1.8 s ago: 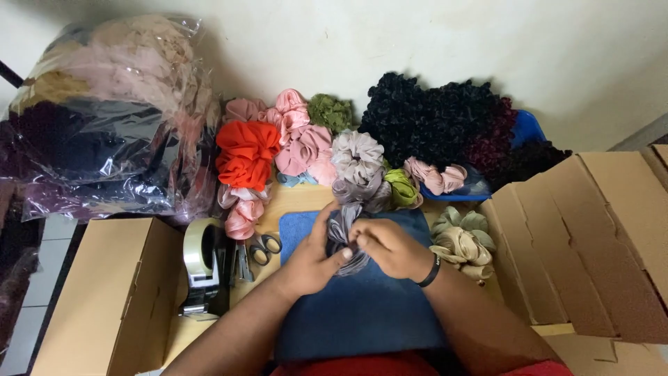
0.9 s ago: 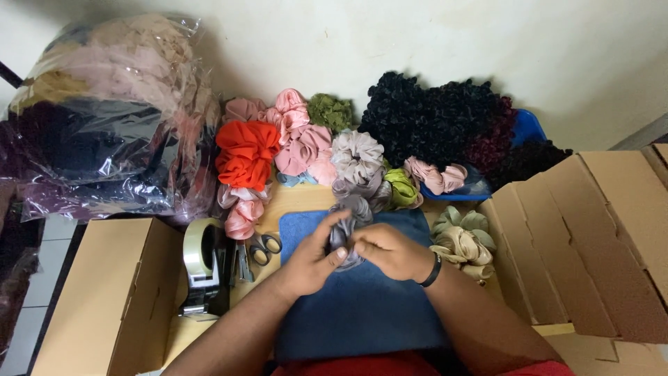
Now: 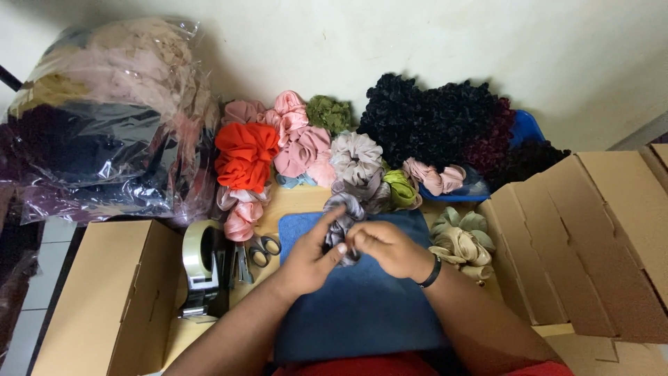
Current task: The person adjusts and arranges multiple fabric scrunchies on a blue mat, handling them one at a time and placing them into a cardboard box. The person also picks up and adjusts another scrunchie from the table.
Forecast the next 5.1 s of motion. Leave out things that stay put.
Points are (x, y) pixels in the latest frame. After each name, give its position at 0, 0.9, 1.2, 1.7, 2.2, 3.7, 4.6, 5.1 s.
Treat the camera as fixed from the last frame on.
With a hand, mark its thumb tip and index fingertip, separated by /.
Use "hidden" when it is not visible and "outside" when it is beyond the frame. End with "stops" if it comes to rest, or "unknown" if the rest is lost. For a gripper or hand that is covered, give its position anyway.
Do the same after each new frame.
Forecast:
grey satin scrunchie: (343, 227) (343, 221) (352, 230) (352, 255) (352, 260) (348, 235) (325, 215) (332, 210)
small metal thread snips: hidden (375, 207) (381, 210) (376, 218) (371, 227) hidden (369, 219) (367, 218)
left hand: (342, 244)/(344, 207) (342, 239)/(344, 213) (352, 248)/(348, 242) (345, 241)/(358, 219) (360, 273)/(355, 263) (332, 233)/(348, 213) (315, 222)/(318, 210) (335, 232)/(321, 188)
right hand: (353, 231)/(341, 248) (376, 216)/(362, 200) (368, 209)/(360, 191) (357, 227)/(360, 253) (357, 221)/(350, 229) (360, 225)/(354, 248) (359, 224)/(357, 221) (359, 219)/(359, 229)

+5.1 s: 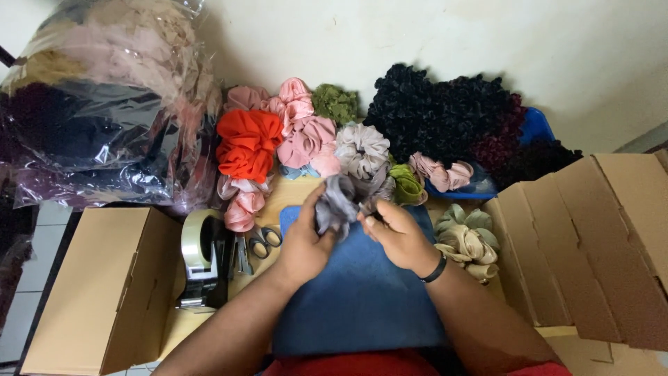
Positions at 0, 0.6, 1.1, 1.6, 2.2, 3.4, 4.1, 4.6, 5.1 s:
grey satin scrunchie: (337, 206) (340, 218) (342, 221) (343, 216) (341, 230) (350, 233) (348, 231) (354, 227) (350, 238)
small metal thread snips: (373, 215) (356, 226) (366, 234) (378, 212) (360, 241) (373, 204) (373, 203) (373, 203) (365, 245)
left hand: (339, 229)/(326, 182) (345, 227)/(351, 215) (341, 243)/(342, 194) (342, 229)/(356, 223) (344, 237)/(356, 215) (350, 241)/(348, 235) (349, 252)/(363, 223) (353, 244)/(357, 241) (354, 255)/(354, 205)
right hand: (364, 216)/(363, 226) (360, 232)/(346, 227) (355, 233)/(353, 237) (388, 203)/(363, 217) (347, 239)/(351, 246) (378, 207)/(358, 207) (349, 241)/(348, 245) (370, 203)/(357, 199) (351, 241)/(351, 247)

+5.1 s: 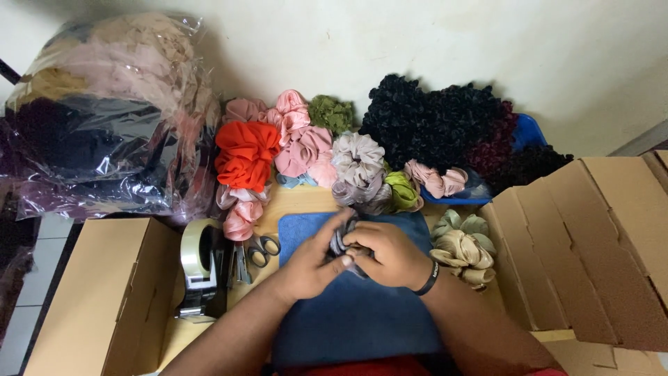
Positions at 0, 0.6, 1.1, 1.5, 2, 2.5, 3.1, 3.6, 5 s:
grey satin scrunchie: (345, 242) (348, 242) (343, 229) (361, 274) (345, 306) (369, 350) (357, 322) (347, 310) (345, 229)
small metal thread snips: (360, 250) (364, 225) (378, 239) (390, 251) hidden hidden hidden (366, 351) (380, 204)
left hand: (350, 259)/(350, 210) (346, 250)/(353, 248) (343, 253)/(357, 215) (351, 295)/(357, 283) (343, 311)/(359, 294) (372, 375)/(369, 317) (343, 344)/(361, 340) (348, 346)/(367, 301) (340, 251)/(355, 235)
right hand: (347, 246)/(346, 252) (356, 227)/(352, 234) (355, 228)/(348, 242) (370, 253)/(367, 259) (366, 316)/(371, 339) (373, 334)/(369, 323) (395, 309)/(376, 290) (347, 370)/(343, 347) (384, 207)/(368, 203)

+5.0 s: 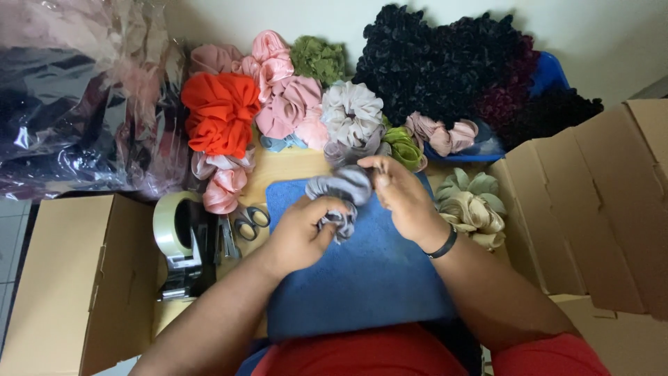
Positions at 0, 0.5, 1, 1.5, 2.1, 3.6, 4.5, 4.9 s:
grey satin scrunchie: (340, 198) (342, 202) (339, 211) (349, 213) stops
small metal thread snips: (379, 169) hidden hidden hidden hidden (364, 223) (371, 198) (374, 189)
left hand: (335, 223)/(351, 204) (345, 224)/(356, 204) (339, 238)/(336, 166) (351, 229)/(358, 229) (346, 227)/(358, 200) (355, 244)/(357, 200) (351, 236)/(357, 191) (356, 237)/(366, 220)
right hand: (383, 173)/(365, 168) (366, 202)/(350, 221) (355, 207)/(344, 208) (365, 177)/(356, 167) (370, 190)/(358, 210) (356, 225)/(355, 230) (350, 228)/(342, 236) (357, 188)/(352, 173)

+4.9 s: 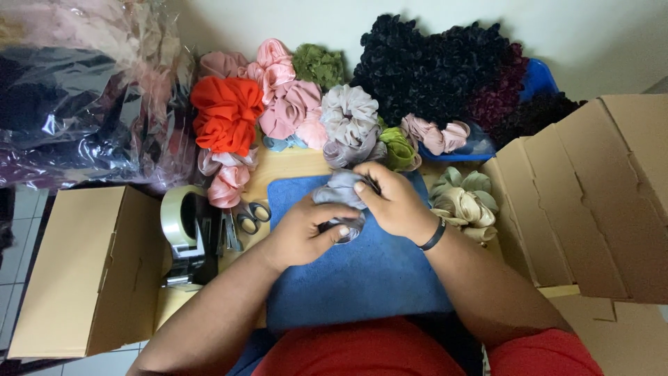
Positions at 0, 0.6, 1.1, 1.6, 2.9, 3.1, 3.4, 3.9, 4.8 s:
grey satin scrunchie: (343, 203) (336, 197) (345, 203) (333, 194) (331, 205) (331, 202) (340, 206) (334, 203) (323, 191)
left hand: (352, 228)/(361, 212) (338, 210)/(340, 204) (338, 227)/(342, 170) (339, 203)/(336, 197) (338, 232)/(350, 181) (332, 204)/(344, 184) (332, 217)/(347, 188) (335, 203)/(345, 186) (323, 197)/(330, 173)
right hand: (354, 184)/(349, 170) (369, 178)/(351, 186) (353, 190)/(350, 197) (375, 172)/(357, 183) (339, 214)/(339, 221) (356, 193)/(347, 203) (346, 187)/(343, 175) (362, 186)/(352, 200) (365, 190)/(353, 174)

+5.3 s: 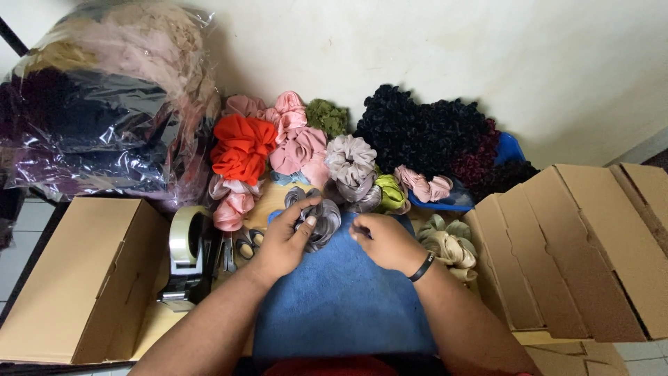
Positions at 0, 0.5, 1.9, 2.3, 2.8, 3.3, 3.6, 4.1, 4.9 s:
grey satin scrunchie: (317, 218) (318, 220) (348, 252) (334, 228) (339, 244) (343, 238) (341, 254) (343, 238) (339, 233)
small metal thread snips: (361, 230) (365, 212) (358, 221) (361, 217) (365, 213) (368, 209) (362, 209) (350, 208) hidden
left hand: (309, 217)/(319, 197) (314, 220)/(323, 203) (345, 280)/(344, 234) (344, 250)/(340, 252) (336, 267)/(341, 210) (342, 255)/(352, 254) (341, 278)/(343, 216) (342, 273)/(357, 242) (343, 269)/(361, 238)
right hand: (355, 234)/(355, 234) (357, 216)/(350, 223) (352, 219)/(358, 239) (368, 217)/(351, 226) (348, 226)/(343, 229) (377, 202)/(355, 200) (347, 230)/(346, 254) (357, 209)/(350, 208) (372, 210)/(358, 222)

